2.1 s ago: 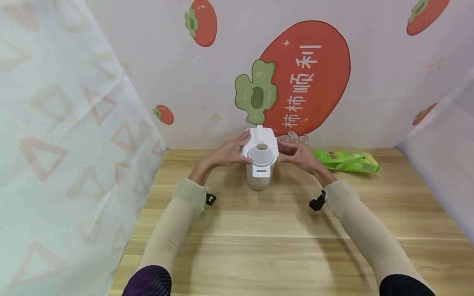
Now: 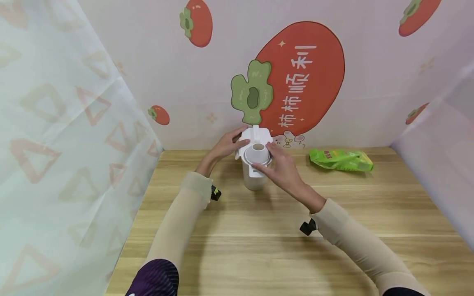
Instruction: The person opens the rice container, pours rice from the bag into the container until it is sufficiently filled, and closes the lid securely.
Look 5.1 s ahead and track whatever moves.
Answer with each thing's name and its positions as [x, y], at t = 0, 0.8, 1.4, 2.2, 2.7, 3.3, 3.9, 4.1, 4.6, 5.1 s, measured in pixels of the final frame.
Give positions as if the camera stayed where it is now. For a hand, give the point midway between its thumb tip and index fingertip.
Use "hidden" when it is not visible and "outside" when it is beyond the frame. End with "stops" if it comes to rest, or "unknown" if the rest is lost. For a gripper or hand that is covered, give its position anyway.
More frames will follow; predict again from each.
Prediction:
left hand: [249, 133] [242, 140] [240, 138] [247, 131] [241, 139] [238, 145] [238, 142] [243, 142] [249, 149] [249, 150]
right hand: [260, 155] [268, 152] [273, 151] [270, 155] [271, 153] [272, 151] [277, 148] [280, 148] stops

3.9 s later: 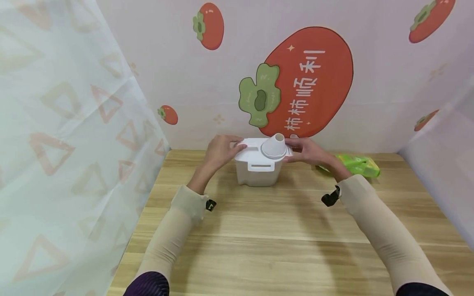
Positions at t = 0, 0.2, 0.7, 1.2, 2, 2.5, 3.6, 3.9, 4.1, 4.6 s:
left hand: [245, 143] [249, 143] [255, 150] stops

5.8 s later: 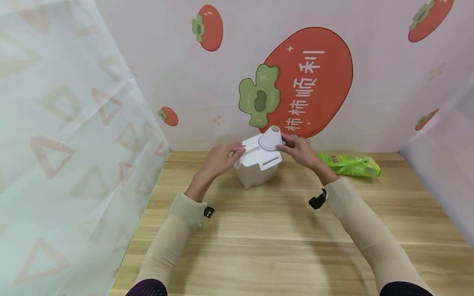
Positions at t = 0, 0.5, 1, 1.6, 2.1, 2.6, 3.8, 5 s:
left hand: [245, 149] [241, 147] [244, 137] [250, 140] [248, 145] [250, 150] [252, 149] unknown
right hand: [277, 140] [278, 138] [272, 153] [269, 152] [273, 151] [277, 148] [282, 149] [283, 153]

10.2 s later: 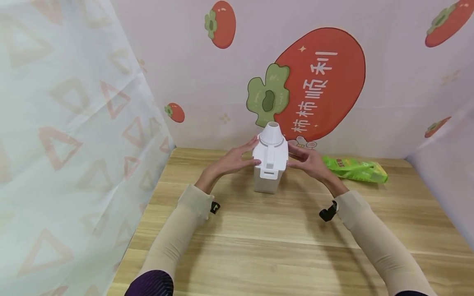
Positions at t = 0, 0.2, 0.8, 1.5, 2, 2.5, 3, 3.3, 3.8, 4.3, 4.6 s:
left hand: [259, 150] [259, 150] [260, 150] [258, 144] [260, 138] [263, 139] [261, 140] [260, 142] [259, 146] [256, 148] [256, 143]
right hand: [287, 154] [287, 153] [288, 154] [296, 151] [281, 155] [273, 158] [274, 157] [276, 155] [281, 154] [284, 153] [279, 157]

